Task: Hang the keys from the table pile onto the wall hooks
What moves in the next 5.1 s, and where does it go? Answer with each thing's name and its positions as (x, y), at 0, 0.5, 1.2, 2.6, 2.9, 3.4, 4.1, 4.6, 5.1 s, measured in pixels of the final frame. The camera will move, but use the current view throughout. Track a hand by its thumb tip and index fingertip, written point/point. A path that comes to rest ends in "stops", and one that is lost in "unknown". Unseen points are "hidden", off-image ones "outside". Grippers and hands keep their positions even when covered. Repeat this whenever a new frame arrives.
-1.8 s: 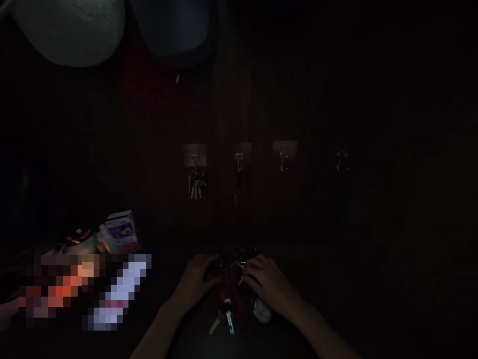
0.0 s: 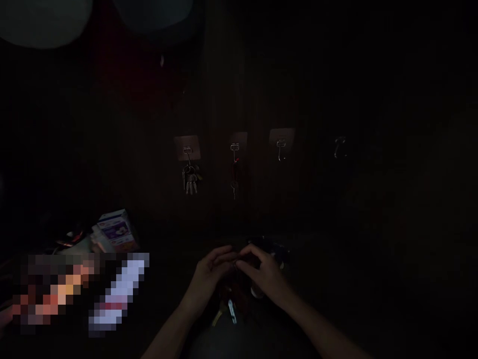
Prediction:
key with red and yellow braided cord: (235, 263) (239, 261) (241, 251) (236, 175) (235, 182) (233, 179) stops
left hand: (232, 263)/(232, 249) (229, 267)/(232, 250) (225, 257)/(225, 247) (225, 257)/(226, 246) (227, 262)/(230, 252) (227, 265)/(231, 255) (223, 263)/(228, 253) (223, 263)/(228, 254) (227, 263)/(231, 249)
right hand: (239, 261)/(239, 259) (248, 251)/(249, 255) (264, 236)/(265, 238) (253, 165)/(256, 167) (245, 182)/(247, 182) (249, 204)/(248, 202) (257, 244)/(251, 239) (248, 256)/(250, 260) (243, 250)/(242, 254)

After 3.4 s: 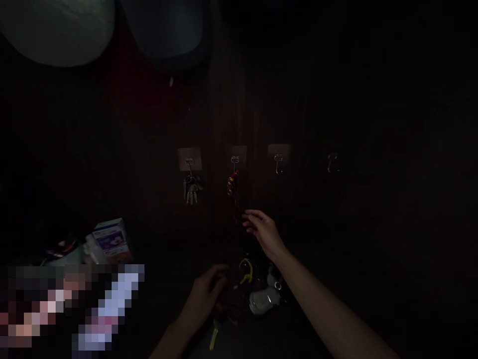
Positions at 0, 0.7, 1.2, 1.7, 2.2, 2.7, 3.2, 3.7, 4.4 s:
key with yellow cord loop: (246, 272) (246, 272) (246, 275) (237, 271) (237, 267) (239, 266) (237, 263) (237, 268) (233, 279)
left hand: (225, 278)/(229, 267) (220, 276)/(225, 266) (220, 276)/(226, 266) (225, 276)/(229, 261) (232, 280)/(234, 268) (227, 278)/(230, 263) (221, 267)/(220, 262) (220, 267)/(220, 260) (228, 280)/(225, 261)
right hand: (248, 215)/(246, 213) (255, 256)/(249, 251) (246, 268)/(248, 273) (242, 262)/(240, 267) (244, 258)/(242, 262) (247, 253)/(245, 258) (246, 255)/(245, 257) (243, 257)/(242, 261) (235, 271)/(232, 274)

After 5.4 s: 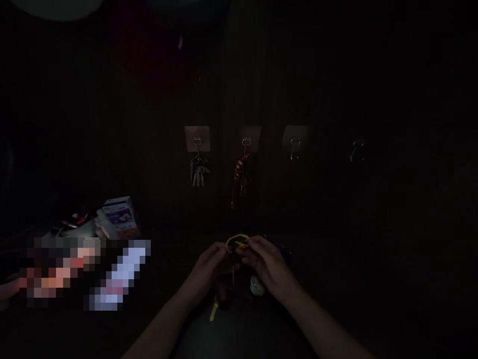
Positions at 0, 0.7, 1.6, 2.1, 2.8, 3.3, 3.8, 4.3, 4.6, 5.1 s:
key with yellow cord loop: (237, 247) (227, 248) (249, 224) (249, 182) (244, 173) stops
left hand: (226, 247)/(232, 253) (227, 249)/(236, 266) (229, 255)/(232, 253) (224, 249)/(227, 252) (224, 252)/(227, 254) (225, 252)/(228, 254) (224, 253)/(226, 253) (219, 249)/(221, 249) (218, 253)/(224, 251) (226, 261)/(232, 249)
right hand: (249, 241)/(248, 243) (243, 245)/(237, 238) (251, 214)/(249, 216) (252, 170)/(249, 171) (249, 155)/(249, 154) (247, 161)/(245, 159) (254, 189)/(255, 180) (254, 237)/(248, 229) (257, 251)/(249, 242) (259, 256)/(249, 253)

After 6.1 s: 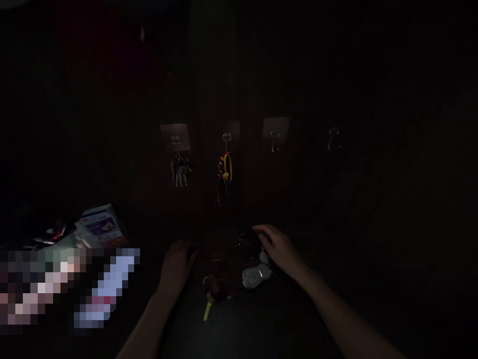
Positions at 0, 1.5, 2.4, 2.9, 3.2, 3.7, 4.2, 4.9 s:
small blue key fob: hidden (227, 256) (311, 202) (345, 159) (334, 162) (328, 160) stops
left hand: (195, 251)/(196, 247) (225, 261)/(225, 259) (224, 261)/(227, 261) (224, 264)/(227, 266) (224, 263)/(228, 265) (223, 264)/(229, 267) (222, 263)/(228, 266) (211, 262)/(221, 251)
right hand: (260, 235)/(251, 229) (229, 252)/(225, 253) (307, 191)/(306, 195) (344, 149)/(347, 151) (332, 152)/(335, 154) (326, 168)/(324, 172) (291, 202)/(288, 200) (243, 261)/(236, 262)

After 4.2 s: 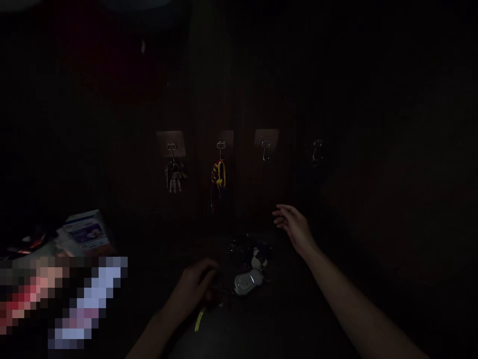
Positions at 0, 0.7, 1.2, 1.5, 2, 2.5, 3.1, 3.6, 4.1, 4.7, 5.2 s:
key ring with red tag: hidden hidden hidden (200, 261) (204, 266) (222, 268) (232, 258) (232, 255) (225, 263) (224, 269) (226, 262)
left hand: (215, 270)/(220, 273) (203, 269)/(213, 258) (208, 271)/(215, 270) (200, 254)/(203, 254) (205, 253)/(205, 260) (219, 267)/(221, 269) (217, 262)/(216, 269) (216, 261)/(218, 253) (218, 264)/(220, 263) (222, 267)/(227, 265) (218, 264)/(220, 257)
right hand: (280, 208)/(278, 207) (235, 267)/(228, 268) (228, 280)/(224, 287) (228, 279)/(223, 285) (230, 264)/(221, 263) (225, 265)/(224, 270) (234, 247)/(235, 255) (238, 245)/(236, 252) (231, 252)/(228, 258) (227, 257)/(219, 255) (229, 254)/(227, 250)

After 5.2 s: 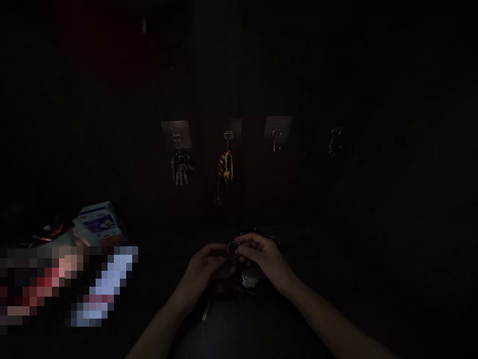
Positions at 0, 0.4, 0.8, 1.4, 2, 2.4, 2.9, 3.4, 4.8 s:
key ring with red tag: (234, 255) (264, 230) (318, 197) (333, 166) (325, 172) stops
brass key with dark red cord: (211, 299) (211, 299) (211, 299) (211, 299) (211, 299) (211, 299) (211, 299) (211, 299) (205, 255)
left hand: (226, 257)/(228, 249) (215, 248)/(217, 245) (214, 249)/(216, 246) (215, 251)/(218, 248) (216, 251)/(219, 250) (216, 252)/(219, 250) (217, 253)/(219, 249) (215, 254)/(218, 253) (200, 237)/(202, 236)
right hand: (237, 247)/(235, 243) (271, 219)/(267, 214) (332, 177)/(325, 172) (347, 145)/(342, 141) (340, 160)/(339, 153) (340, 177)/(339, 168) (311, 202)/(306, 195) (253, 248)/(246, 249) (245, 277)/(245, 281)

